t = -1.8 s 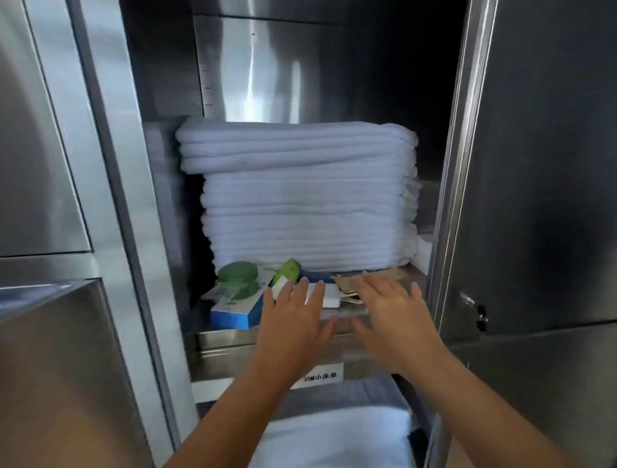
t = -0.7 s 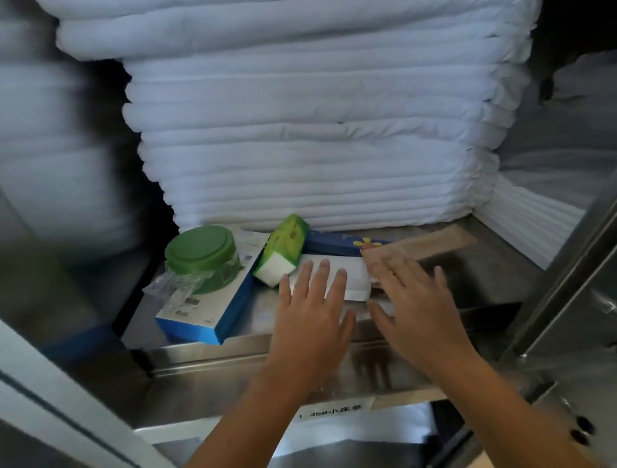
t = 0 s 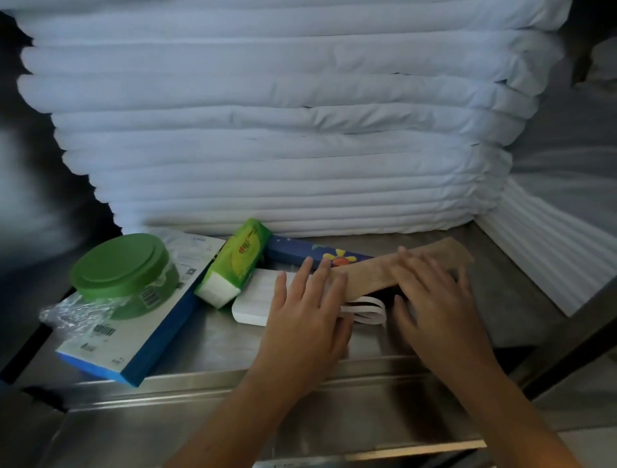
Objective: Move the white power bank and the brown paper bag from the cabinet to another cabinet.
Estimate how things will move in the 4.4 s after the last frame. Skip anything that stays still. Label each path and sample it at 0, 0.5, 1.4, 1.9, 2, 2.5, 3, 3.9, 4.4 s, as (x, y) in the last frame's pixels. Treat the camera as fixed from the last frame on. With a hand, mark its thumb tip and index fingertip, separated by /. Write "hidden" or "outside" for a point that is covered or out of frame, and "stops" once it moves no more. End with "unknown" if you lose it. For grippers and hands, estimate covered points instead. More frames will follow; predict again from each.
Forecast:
white power bank: (287, 299) (287, 299) (284, 301) (292, 309) (293, 311) (294, 317) (292, 319) (293, 320) (290, 335)
brown paper bag: (400, 269) (400, 269) (422, 278) (425, 289) (420, 296) (418, 308) (428, 321) (391, 343) (367, 358)
left hand: (347, 311)/(335, 282) (347, 314)/(333, 285) (340, 323)/(323, 280) (342, 364)/(340, 309) (333, 376)/(340, 319) (294, 401)/(324, 322) (267, 396)/(297, 329) (282, 376)/(314, 320) (275, 373)/(312, 334)
right hand: (402, 306)/(393, 271) (379, 294)/(363, 262) (400, 288)/(375, 261) (406, 300)/(376, 271) (398, 305)/(368, 277) (402, 318)/(370, 290) (414, 334)/(378, 298) (370, 361)/(340, 326) (351, 378)/(325, 349)

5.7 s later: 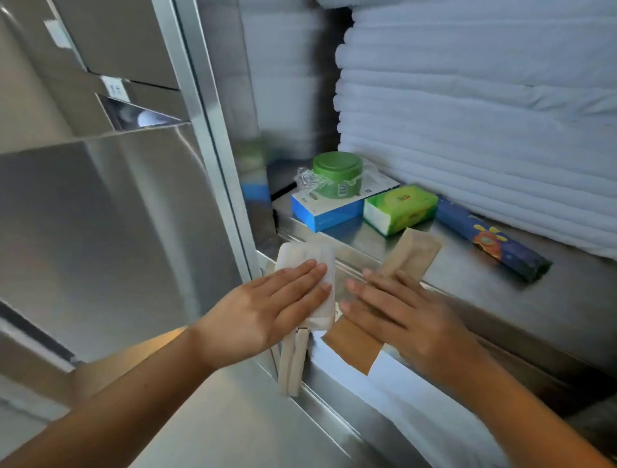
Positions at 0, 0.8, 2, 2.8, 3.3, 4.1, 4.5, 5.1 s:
white power bank: (306, 285) outside hidden hidden hidden hidden hidden hidden
brown paper bag: (384, 299) outside hidden hidden hidden hidden hidden hidden
left hand: (307, 295)/(321, 276) outside unknown
right hand: (377, 305)/(345, 297) outside unknown

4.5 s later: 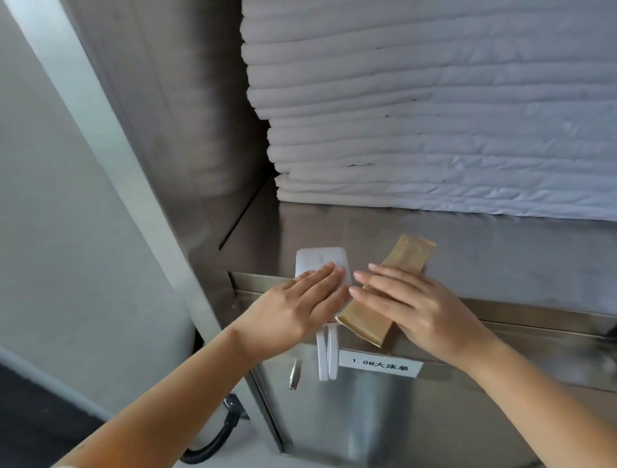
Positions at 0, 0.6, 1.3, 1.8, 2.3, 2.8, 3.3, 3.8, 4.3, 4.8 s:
white power bank: (324, 284) (336, 270) (337, 266) (334, 266) (312, 262) (302, 258) (298, 257) (296, 252) (303, 249) (303, 249)
brown paper bag: (388, 290) (385, 257) (388, 256) (375, 246) (351, 240) (345, 243) (339, 244) (333, 240) (334, 247) (334, 247)
left hand: (329, 289)/(340, 281) (329, 265)/(352, 253) (324, 265)/(342, 244) (339, 291)/(344, 255) (305, 297)/(317, 252) (297, 279)/(307, 245) (300, 272)/(313, 236) (312, 251)/(321, 214) (318, 255)/(318, 222) (386, 319)/(390, 267)
right hand: (386, 287)/(355, 284) (383, 257)/(361, 248) (406, 278)/(371, 250) (354, 286)/(356, 230) (326, 283)/(336, 222) (317, 279)/(320, 231) (316, 288)/(317, 230) (317, 277)/(318, 223) (344, 266)/(351, 236) (407, 331)/(431, 286)

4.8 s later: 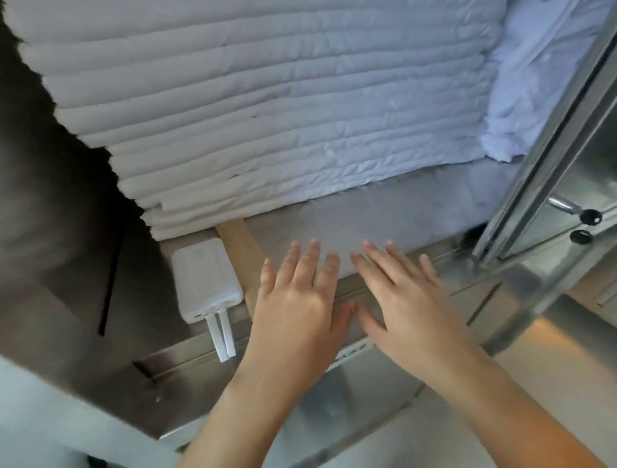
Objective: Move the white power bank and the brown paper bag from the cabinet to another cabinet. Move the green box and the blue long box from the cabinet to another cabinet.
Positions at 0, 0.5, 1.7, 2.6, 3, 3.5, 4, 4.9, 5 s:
left hand: (339, 315)/(322, 265) (592, 375)/(594, 311) outside outside outside outside outside outside outside
right hand: (359, 315)/(361, 265) outside unknown

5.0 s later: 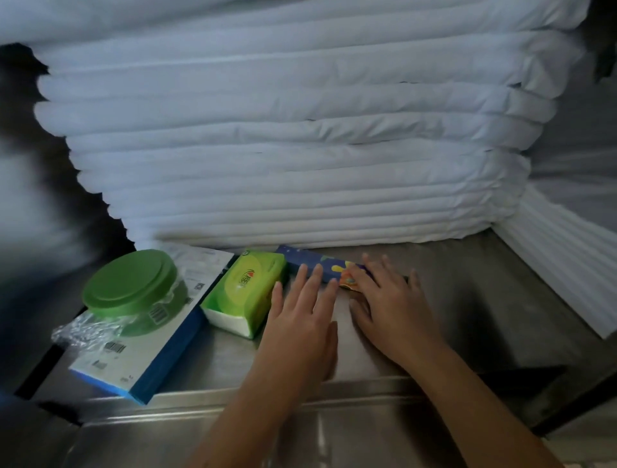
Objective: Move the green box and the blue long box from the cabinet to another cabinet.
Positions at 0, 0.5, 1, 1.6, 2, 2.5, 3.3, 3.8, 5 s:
green tissue pack box: (244, 292) (244, 292) (244, 292) (240, 294) (256, 312) (260, 328) (242, 339) (235, 345) outside
long blue box: (337, 271) (318, 285) (297, 295) (296, 299) (337, 308) (339, 323) (333, 335) (324, 342) outside
left hand: (324, 337)/(324, 289) (303, 345)/(301, 299) (261, 332)/(261, 294) (257, 340)/(252, 300) (269, 373)/(269, 323) (268, 389)/(267, 328) (224, 421)/(242, 348) (223, 403)/(241, 350) outside
right hand: (350, 292)/(346, 254) (321, 332)/(326, 292) (283, 368)/(284, 328) (274, 367)/(281, 310) (310, 374)/(324, 326) (301, 402)/(299, 334) (305, 380)/(270, 355) (283, 391)/(261, 363) outside

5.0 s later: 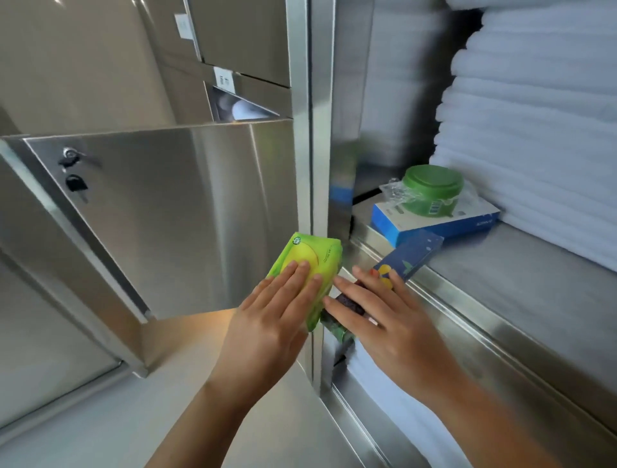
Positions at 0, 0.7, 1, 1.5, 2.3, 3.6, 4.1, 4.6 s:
green tissue pack box: (305, 276) outside outside outside outside outside outside outside
long blue box: (385, 280) outside outside outside outside outside outside outside
left hand: (298, 315)/(313, 276) outside outside outside outside outside outside outside
right hand: (366, 298)/(333, 293) outside outside outside outside outside outside outside

